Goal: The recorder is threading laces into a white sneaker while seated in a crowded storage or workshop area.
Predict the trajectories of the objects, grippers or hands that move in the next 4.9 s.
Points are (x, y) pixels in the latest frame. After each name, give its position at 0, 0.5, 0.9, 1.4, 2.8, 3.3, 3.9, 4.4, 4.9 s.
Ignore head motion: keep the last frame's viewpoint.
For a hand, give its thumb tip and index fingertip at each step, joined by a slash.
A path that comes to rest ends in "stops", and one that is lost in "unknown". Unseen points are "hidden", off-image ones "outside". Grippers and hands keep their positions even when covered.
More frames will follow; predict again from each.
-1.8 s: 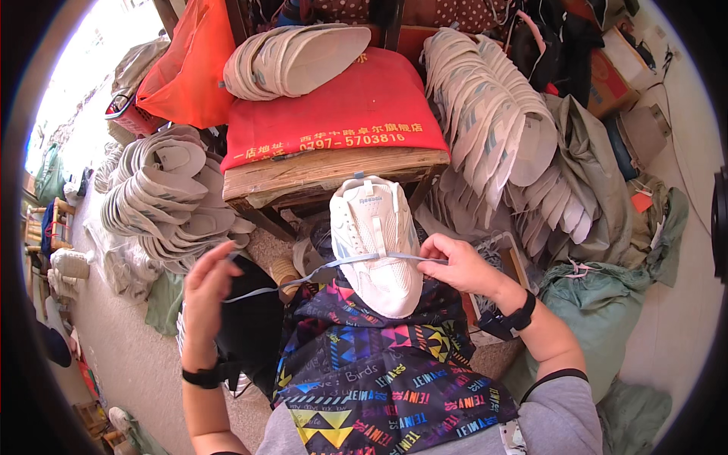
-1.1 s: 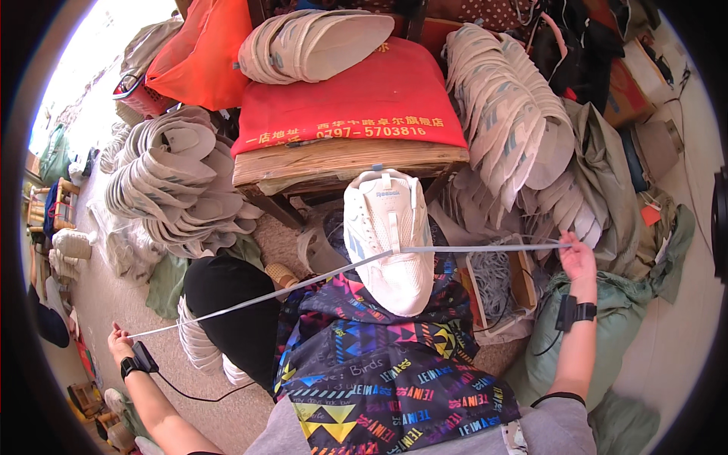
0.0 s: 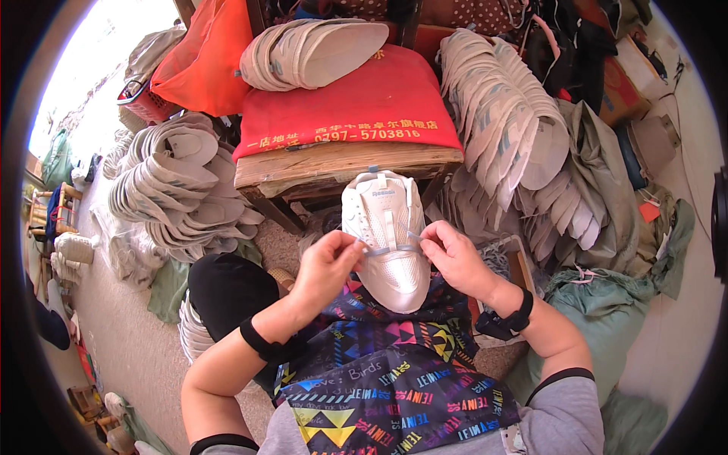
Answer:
light blue shoelace: (390, 249) (394, 250) (396, 252) (394, 251) (386, 254) (387, 252) (363, 253) (362, 249) (401, 249)
left hand: (359, 244)/(359, 249) (366, 257)/(368, 267) (368, 262)/(368, 275) (369, 261)/(367, 274) (366, 268)/(365, 248) (365, 266)/(364, 250) (360, 242)/(351, 241) (358, 236)/(351, 239) (395, 239)/(396, 230)
right hand: (423, 242)/(425, 240) (420, 246)/(422, 249) (418, 251)/(424, 257) (416, 253)/(421, 253) (415, 255)/(398, 235) (412, 256)/(402, 234) (396, 261)/(390, 240) (398, 256)/(392, 235) (412, 259)/(413, 235)

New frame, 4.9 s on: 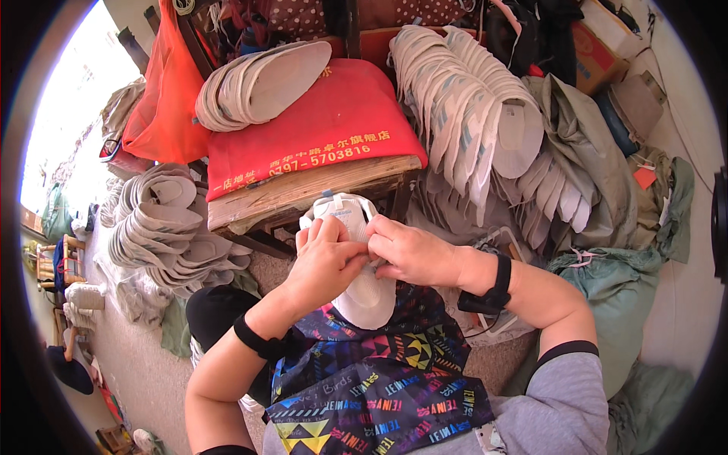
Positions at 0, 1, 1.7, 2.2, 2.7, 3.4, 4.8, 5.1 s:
white sneaker upper: (354, 259) (348, 260) (338, 272) (338, 272) (338, 272) (338, 272) (347, 264) (344, 263)
light blue shoelace: (369, 268) (346, 273) (335, 271) (330, 271) (368, 221) (344, 269) (238, 239) (314, 238)
left hand: (361, 259)/(361, 250) (345, 254)/(345, 247) (322, 215)/(319, 194) (308, 219)/(317, 198) (351, 279)/(381, 285) (335, 289)/(330, 282) (132, 93)/(136, 184) (226, 123)/(249, 199)
right hand: (383, 276)/(377, 254) (364, 261)/(369, 255) (338, 223)/(336, 213) (331, 218)/(331, 212) unknown

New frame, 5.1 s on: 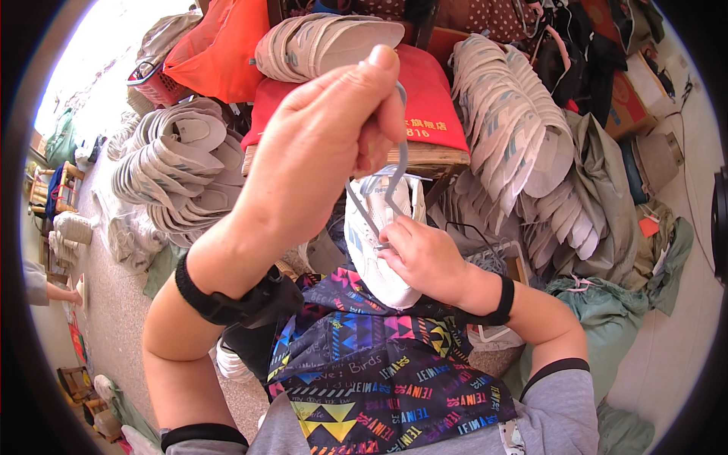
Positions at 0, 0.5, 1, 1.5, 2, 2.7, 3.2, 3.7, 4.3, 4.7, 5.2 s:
light blue shoelace: (387, 199) (382, 193) (353, 185) (398, 234) (397, 240) (394, 243) (394, 242) (395, 241) (391, 244) stops
left hand: (377, 51)/(376, 132) (381, 49)/(377, 128) (253, 15)/(311, 57) (133, 214)/(135, 205) (81, 263)/(80, 256) (351, 232)/(351, 239) (365, 248)/(364, 255) (366, 247)/(355, 247) (361, 250)/(368, 231) (375, 242)/(361, 234) (382, 216)/(376, 226)
right hand: (386, 257)/(389, 243) (384, 255)/(384, 244) (371, 256)/(361, 221) (582, 130)/(577, 118) (640, 206)/(638, 203) (423, 244)/(424, 242) (427, 238)/(432, 234) (427, 238)/(435, 233) (421, 244)/(427, 240) (417, 228)/(408, 213) (410, 233)/(415, 231)

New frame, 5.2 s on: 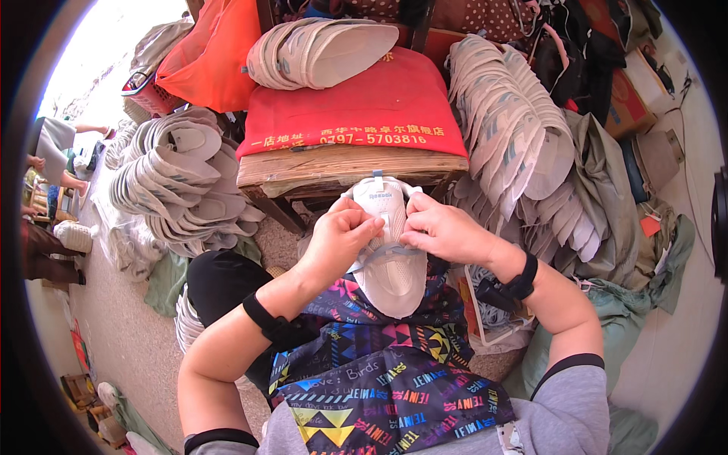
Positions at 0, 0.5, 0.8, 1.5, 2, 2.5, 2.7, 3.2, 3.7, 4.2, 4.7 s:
light blue shoelace: (386, 250) (381, 251) (386, 250) (403, 206) (405, 166) (388, 242) (388, 238) (387, 235) (394, 236) (408, 211) (392, 238)
left hand: (381, 226)/(374, 235) (352, 201)/(361, 205) (357, 207)/(363, 196) (386, 217)/(397, 200) (382, 196)/(404, 221) (367, 258)/(365, 243) (363, 257)/(358, 242) (361, 246)/(346, 246) (359, 174)/(354, 236) (330, 91)/(369, 193) (186, 187)/(190, 189)
right hand: (409, 242)/(414, 239) (407, 245)/(417, 237) (404, 211)/(405, 221) (481, 64)/(467, 55) (527, 76)/(524, 56) (425, 265)/(430, 253) (419, 252)/(434, 245) (417, 227)/(421, 227) (414, 300)/(411, 282) (390, 264)/(380, 239) (541, 142)/(531, 131)

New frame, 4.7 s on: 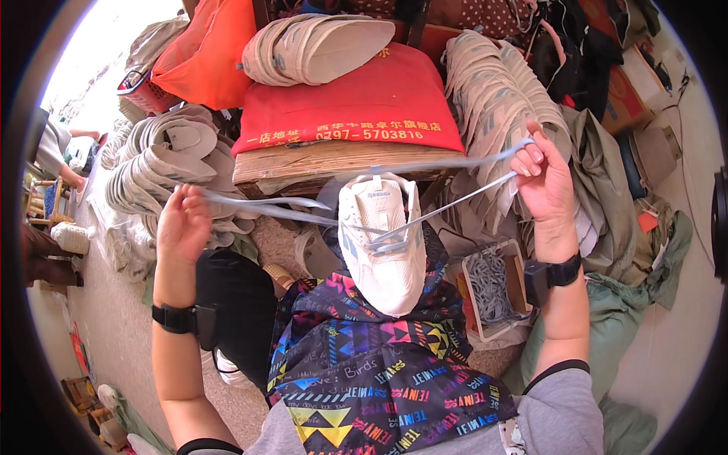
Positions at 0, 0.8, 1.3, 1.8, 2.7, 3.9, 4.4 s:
white sneaker upper: (382, 242) (382, 242) (382, 242) (380, 242) (384, 240) (389, 263) (389, 263)
light blue shoelace: (388, 234) (385, 238) (384, 248) (384, 247) (385, 243) (368, 256) (462, 184)
left hand: (180, 187)/(185, 189) (144, 209)/(149, 203) (348, 224)/(354, 236) (352, 240)/(357, 258) (355, 244)/(354, 229) (384, 187)/(382, 185) (427, 221)/(428, 243)
right hand: (537, 137)/(526, 125) (573, 199)/(568, 197) (415, 244)/(420, 259) (413, 238)/(425, 241) (411, 234)/(411, 227) (389, 233)/(391, 246) unknown

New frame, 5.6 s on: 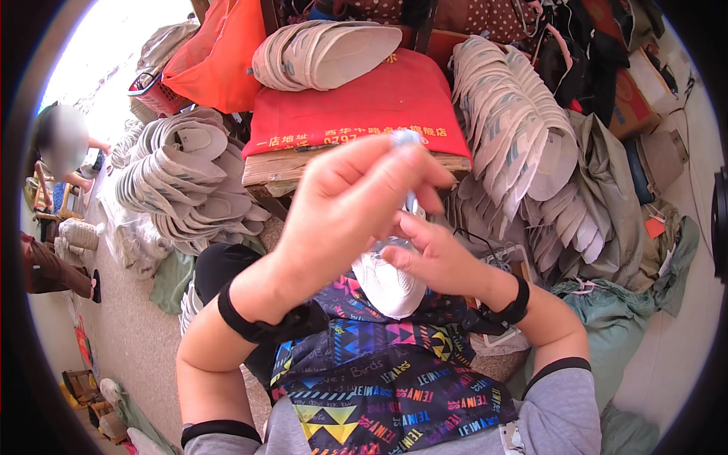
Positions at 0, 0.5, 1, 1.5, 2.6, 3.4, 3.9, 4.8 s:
light blue shoelace: (398, 216) (391, 232) (390, 241) (386, 240) (387, 244) (388, 241) (371, 243) (388, 237)
left hand: (403, 147)/(430, 178) (197, 197)/(204, 194) (135, 229)/(142, 219) (339, 216)/(347, 223) (362, 236)/(353, 232) (375, 223)/(369, 226) (329, 199)/(340, 201) (364, 224)/(360, 221)
right hand: (391, 241)/(382, 228) (502, 162)/(494, 167) (608, 216)/(605, 210) (428, 226)/(425, 227) (421, 233)/(421, 222) (403, 216)/(405, 222) (401, 222)/(396, 212) (349, 168)/(346, 155)

